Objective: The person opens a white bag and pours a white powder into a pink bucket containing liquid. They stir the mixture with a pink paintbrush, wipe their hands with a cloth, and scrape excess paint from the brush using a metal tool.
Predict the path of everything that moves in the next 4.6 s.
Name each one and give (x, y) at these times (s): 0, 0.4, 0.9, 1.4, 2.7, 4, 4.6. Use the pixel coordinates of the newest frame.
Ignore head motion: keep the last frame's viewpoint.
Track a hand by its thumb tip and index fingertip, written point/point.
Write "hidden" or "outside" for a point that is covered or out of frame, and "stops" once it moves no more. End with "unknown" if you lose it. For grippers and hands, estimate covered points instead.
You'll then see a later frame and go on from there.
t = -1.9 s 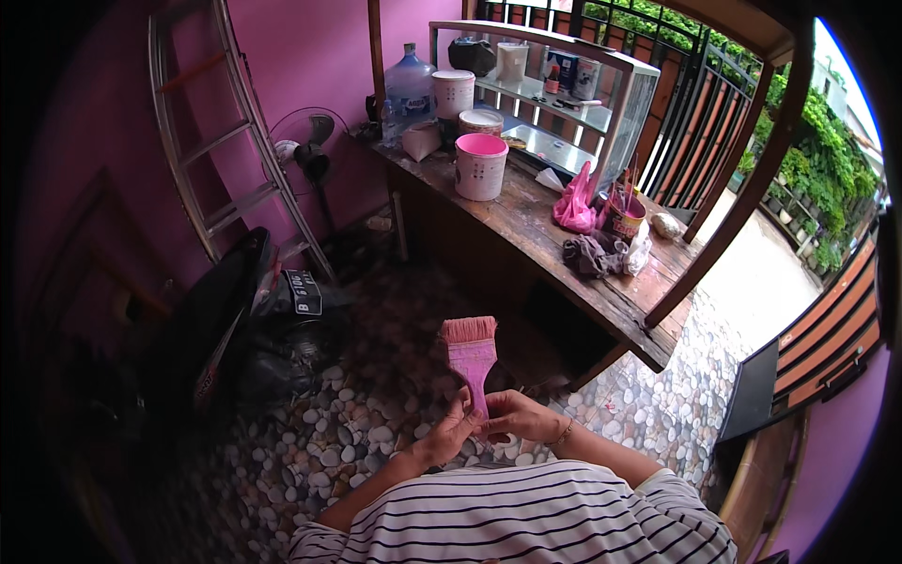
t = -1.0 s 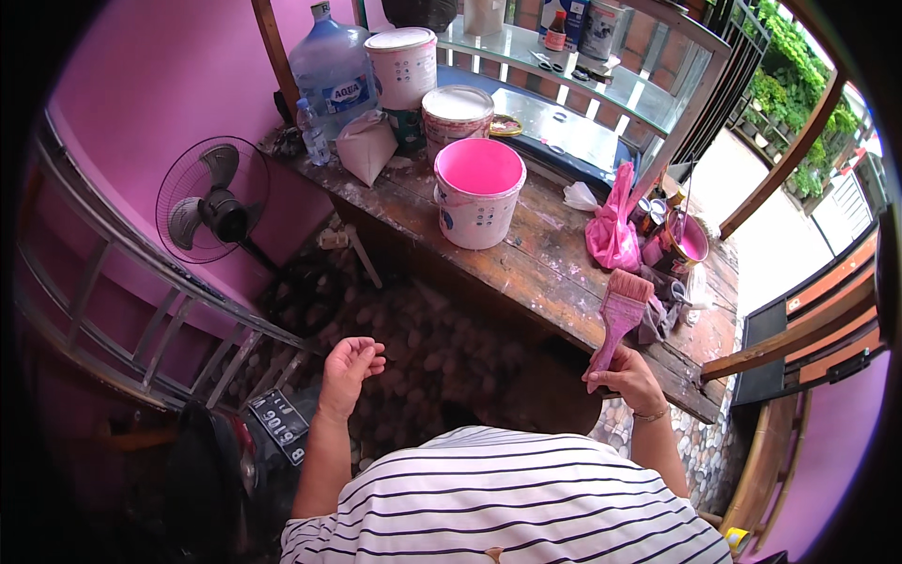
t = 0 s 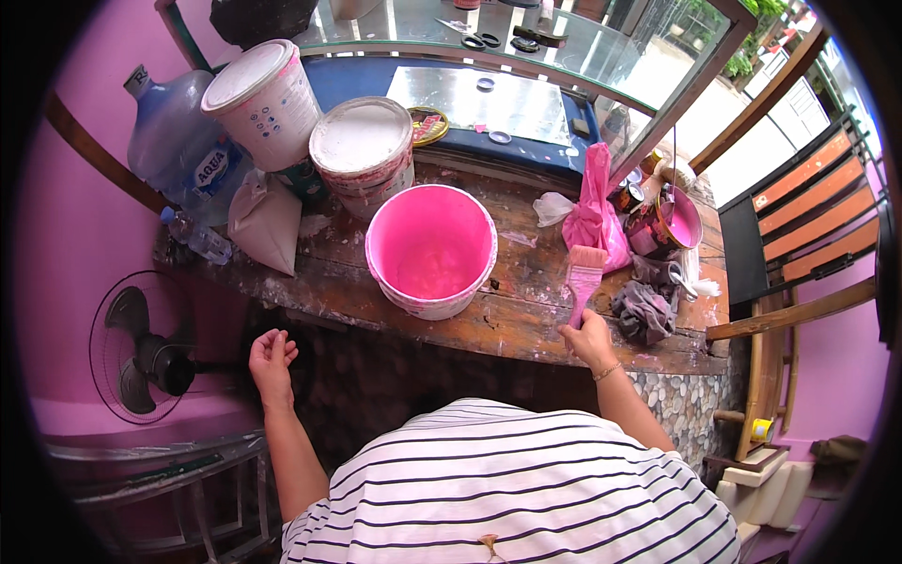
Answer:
pink paintbrush: (582, 281) (601, 272) (566, 284) stops
white plastic bag of paint: (266, 223) (266, 223) (266, 223) (280, 225) (276, 229) (249, 243) (249, 230)
left hand: (277, 334)/(277, 331) (264, 313)/(260, 312) (264, 265)/(233, 274) (277, 193)/(259, 190) (257, 188)/(260, 179) (230, 216)/(237, 208) (230, 197)/(234, 195)
right hand: (563, 326)/(573, 327) (590, 317)/(600, 315) (612, 288)/(619, 287) (477, 231)/(473, 203) (419, 249)/(419, 223) (254, 231)/(244, 209) (274, 243)/(281, 193)

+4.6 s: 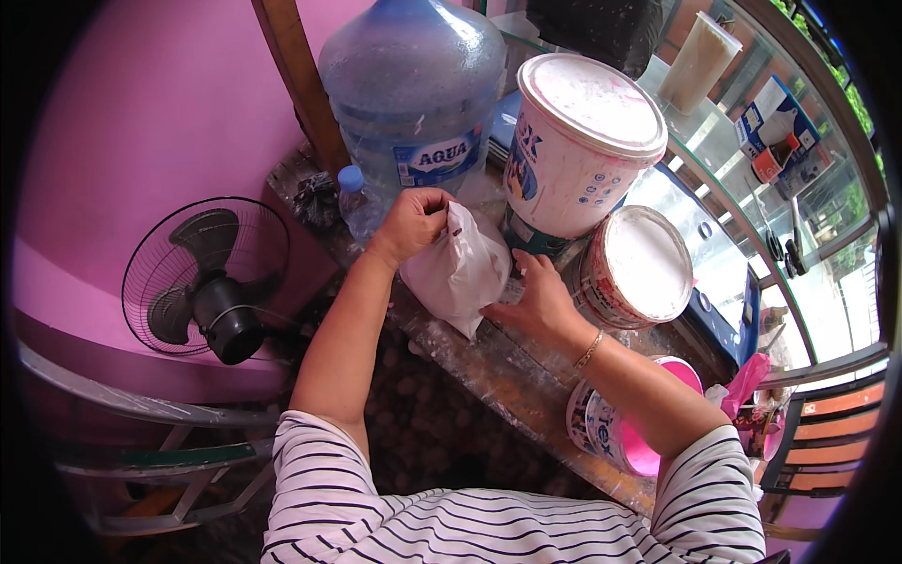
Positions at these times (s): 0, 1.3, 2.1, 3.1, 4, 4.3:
white plastic bag of paint: (457, 268) (460, 317) (588, 537) (706, 533) (681, 490) (681, 492)
left hand: (455, 214)/(462, 215) (444, 262)/(456, 260) (566, 528)/(582, 530) outside/(703, 490) (674, 545)/(694, 527) (682, 542)/(697, 529)
right hand: (490, 311)/(520, 251) (501, 310)/(499, 317) (653, 534)/(638, 530) (783, 503)/(767, 509) (715, 434)/(719, 441) (710, 434)/(713, 436)

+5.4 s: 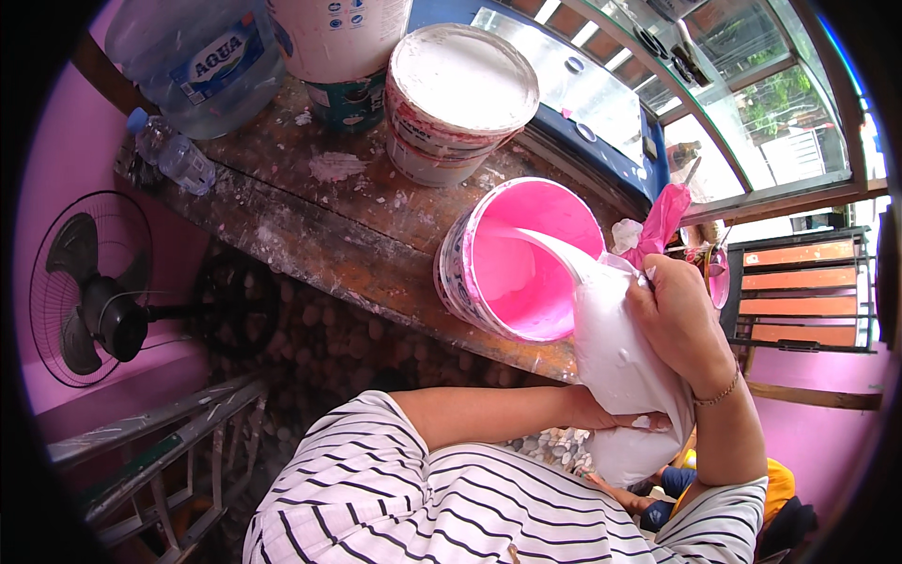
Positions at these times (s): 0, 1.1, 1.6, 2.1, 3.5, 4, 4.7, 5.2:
left hand: (657, 429)/(678, 399) (660, 420)/(682, 398) (663, 401)/(679, 380) (662, 401)/(677, 379) (657, 405)/(680, 378) (664, 392)/(676, 385) (661, 398)/(674, 386) (652, 408)/(663, 389)
right hand: (639, 280)/(654, 291) (641, 283)/(651, 290) (604, 281)/(637, 296) (600, 320)/(621, 294) (593, 321)/(611, 301) (597, 305)/(606, 292) (579, 319)/(604, 306) (586, 333)/(606, 314)

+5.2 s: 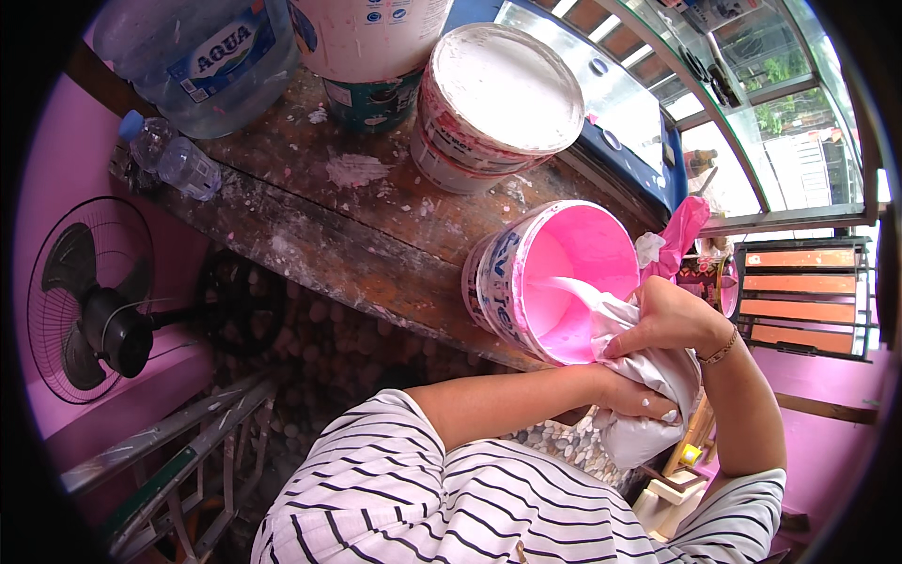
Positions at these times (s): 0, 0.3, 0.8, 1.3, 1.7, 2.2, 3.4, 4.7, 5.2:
white plastic bag of paint: (650, 376) (650, 376) (647, 374) (646, 374) (646, 368) (643, 355) (639, 356) (627, 347) (655, 341)
left hand: (672, 423)/(680, 402) (670, 420)/(678, 404) (668, 420)/(674, 414) (667, 417)/(669, 411) (672, 396)/(680, 395) (672, 377)/(678, 383) (656, 399)/(662, 397) (663, 378)/(671, 378) (669, 360)/(674, 359)
right hand: (618, 354)/(634, 333) (621, 340)/(622, 330) (611, 342)/(625, 335) (602, 349)/(610, 331) (605, 355)/(613, 327) (617, 350)/(616, 325) (583, 306)/(606, 315) (565, 293)/(587, 300) (595, 343)/(601, 314)

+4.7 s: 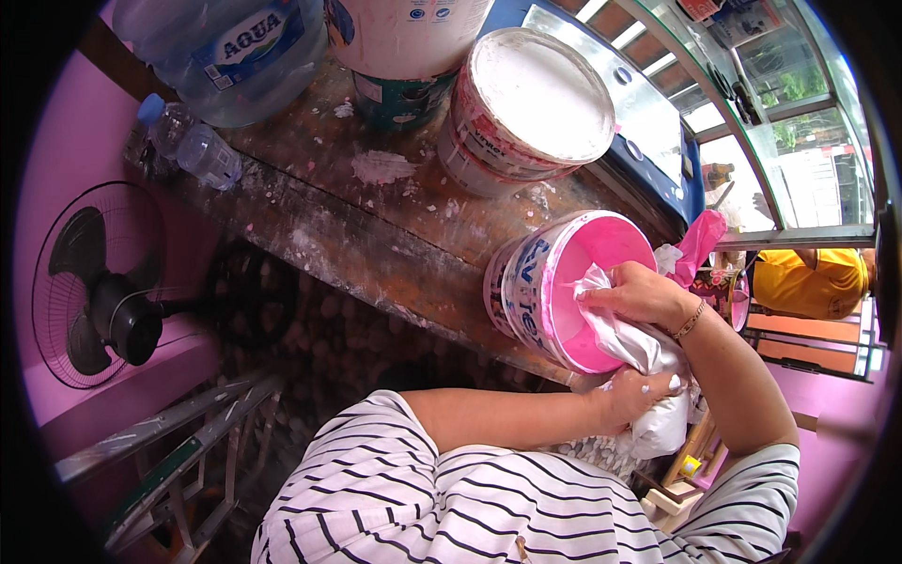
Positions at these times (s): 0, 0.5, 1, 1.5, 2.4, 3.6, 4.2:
white plastic bag of paint: (643, 357) (669, 351) (672, 339) (666, 336) (633, 332) (681, 392) (541, 370)
left hand: (675, 389)/(682, 389) (681, 371)/(685, 370) (685, 351)/(692, 343) (686, 352)/(695, 340) (657, 359)/(639, 339) (676, 422)/(671, 333) (614, 349)/(619, 341)
right hand: (586, 300)/(606, 308) (613, 352)/(618, 323) (617, 338)/(627, 310) (599, 310)/(611, 303) (602, 289)/(602, 297) (717, 357)/(701, 360) (640, 276)/(630, 289)

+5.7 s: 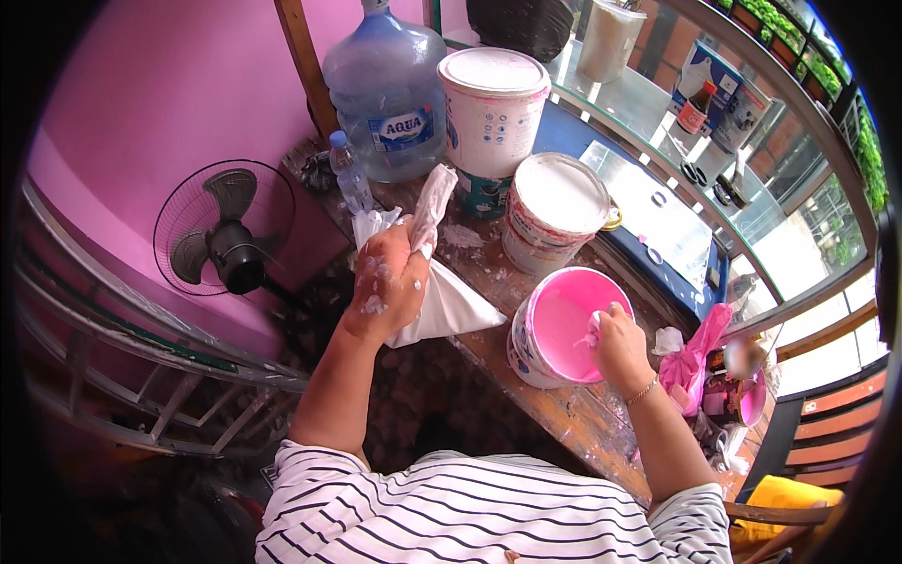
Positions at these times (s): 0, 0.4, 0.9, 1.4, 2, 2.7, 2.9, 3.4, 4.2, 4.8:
white plastic bag of paint: (431, 292) (420, 205) (436, 208) (437, 211) (435, 213) (433, 219) (433, 219) (416, 216) (416, 216) hidden
left hand: (423, 243)/(419, 242) (413, 172)/(413, 167) (426, 172)/(422, 170) (438, 191)/(421, 171) (425, 193)/(419, 184) (425, 193)/(407, 181) (427, 197)/(397, 178) (376, 294)/(363, 272) (355, 406)/(348, 398) (404, 395)/(389, 379)
right hand: (594, 338)/(599, 332) (592, 340)/(604, 333) (599, 339)/(611, 332) (614, 349)/(618, 347) (619, 357)/(619, 354) (604, 363)/(606, 359) (601, 359)/(604, 358) (607, 345)/(604, 340) (628, 323)/(613, 305) (657, 319)/(655, 319)

